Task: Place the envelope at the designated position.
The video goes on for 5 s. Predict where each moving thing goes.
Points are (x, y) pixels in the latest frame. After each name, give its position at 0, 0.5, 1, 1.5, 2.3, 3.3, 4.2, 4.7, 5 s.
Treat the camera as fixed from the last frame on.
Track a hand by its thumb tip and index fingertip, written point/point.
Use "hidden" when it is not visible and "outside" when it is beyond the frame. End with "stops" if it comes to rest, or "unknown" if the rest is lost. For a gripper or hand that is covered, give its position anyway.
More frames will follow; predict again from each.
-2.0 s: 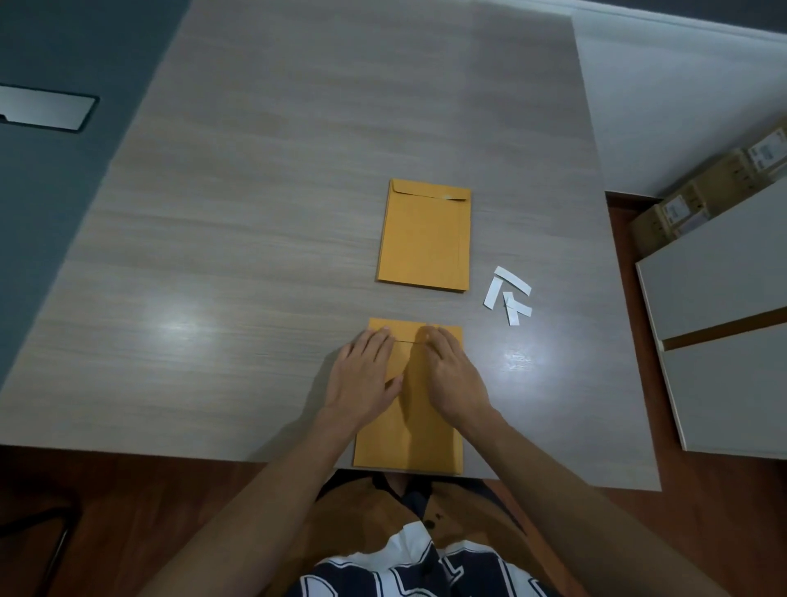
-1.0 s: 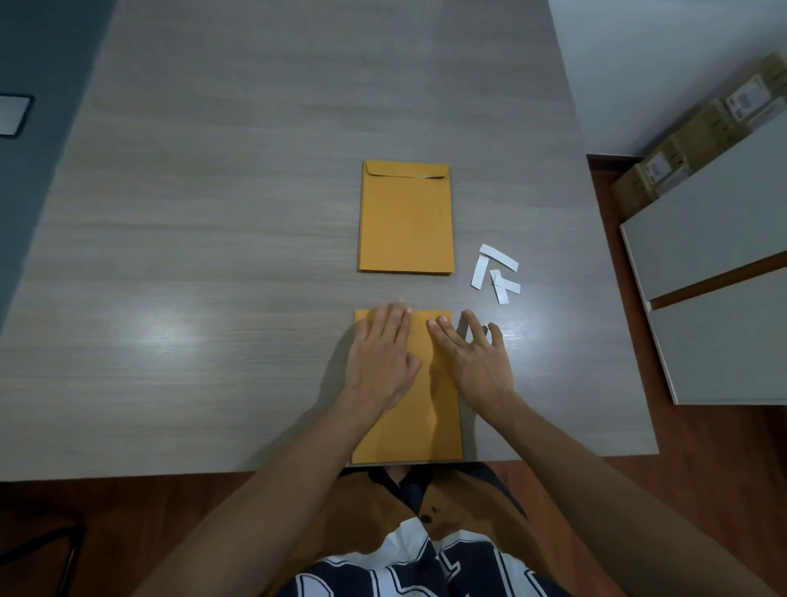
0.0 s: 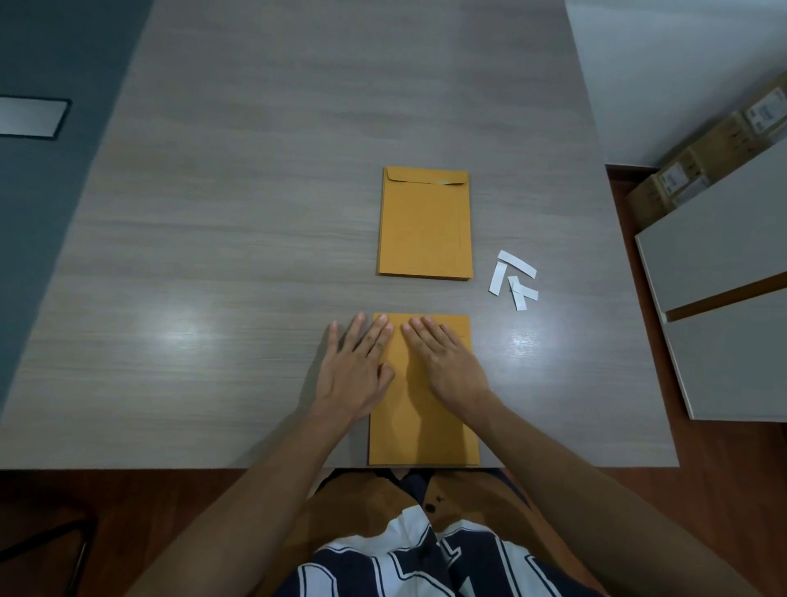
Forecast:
yellow envelope: (423, 390) (423, 390) (423, 390) (426, 380) (431, 248) (426, 234) hidden hidden hidden
stack of yellow envelopes: (425, 223) (425, 223) (425, 223) (425, 223) (425, 223) (425, 231) (403, 281) (400, 298) (392, 308)
left hand: (390, 360)/(386, 321) (388, 358)/(386, 321) (399, 332)/(390, 304) (399, 319)/(387, 306) (403, 188)/(391, 178) (409, 179)/(395, 193) (391, 256)/(382, 241) (387, 273)/(378, 258) (380, 266)/(370, 253)
right hand: (431, 351)/(409, 321) (482, 359)/(455, 327) (437, 329)/(444, 311) (441, 323)/(458, 307) (457, 188)/(484, 188) (446, 175)/(459, 205) (438, 248)/(446, 244) (432, 270)/(443, 261) (423, 265)/(431, 255)

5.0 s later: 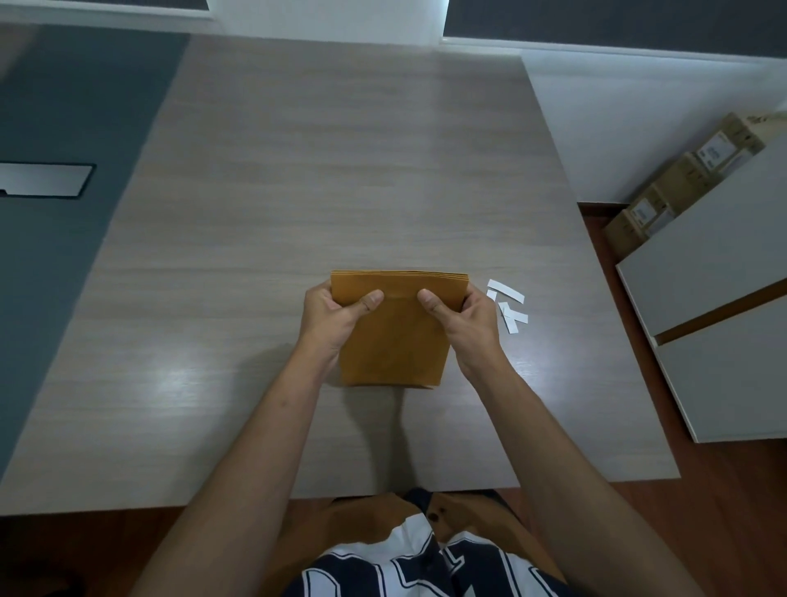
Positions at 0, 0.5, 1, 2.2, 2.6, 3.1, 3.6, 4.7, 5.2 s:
stack of yellow envelopes: (396, 329) (405, 324) (404, 322) (424, 320) (537, 333) outside outside outside outside
left hand: (383, 292)/(373, 282) (395, 305)/(380, 297) (398, 297)/(391, 292) (423, 290)/(404, 281) (545, 294)/(511, 282) outside outside outside outside
right hand: (421, 289)/(428, 282) (432, 303)/(435, 294) (430, 300)/(434, 288) (452, 274)/(455, 271) (574, 288)/(574, 288) outside outside outside outside

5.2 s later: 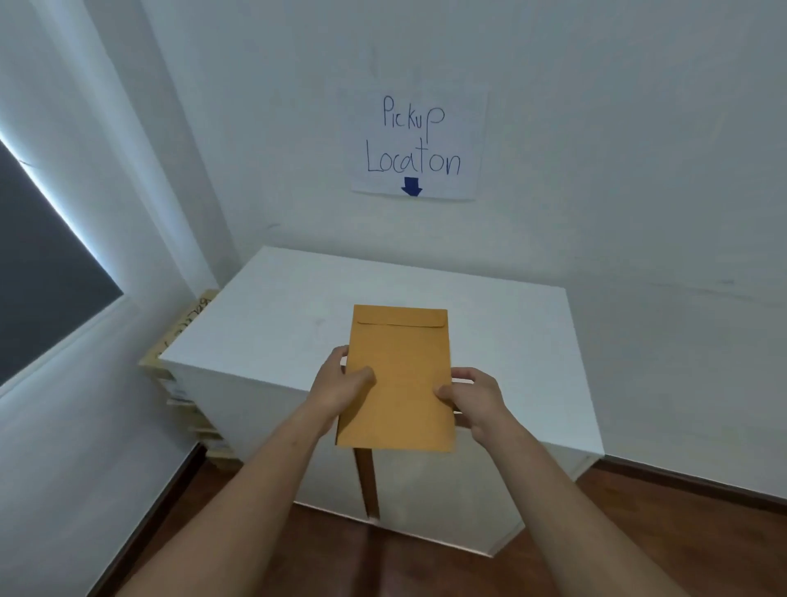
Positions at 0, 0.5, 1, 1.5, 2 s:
stack of yellow envelopes: (397, 378) (389, 367) (385, 367) (382, 358) (384, 350)
left hand: (371, 369)/(361, 349) (369, 403)/(356, 360) (359, 419)/(346, 360) (356, 413)/(345, 359) (359, 397)/(346, 354)
right hand: (438, 394)/(443, 375) (418, 378)/(428, 366) (397, 375)/(428, 364) (377, 410)/(424, 361) (381, 401)/(418, 363)

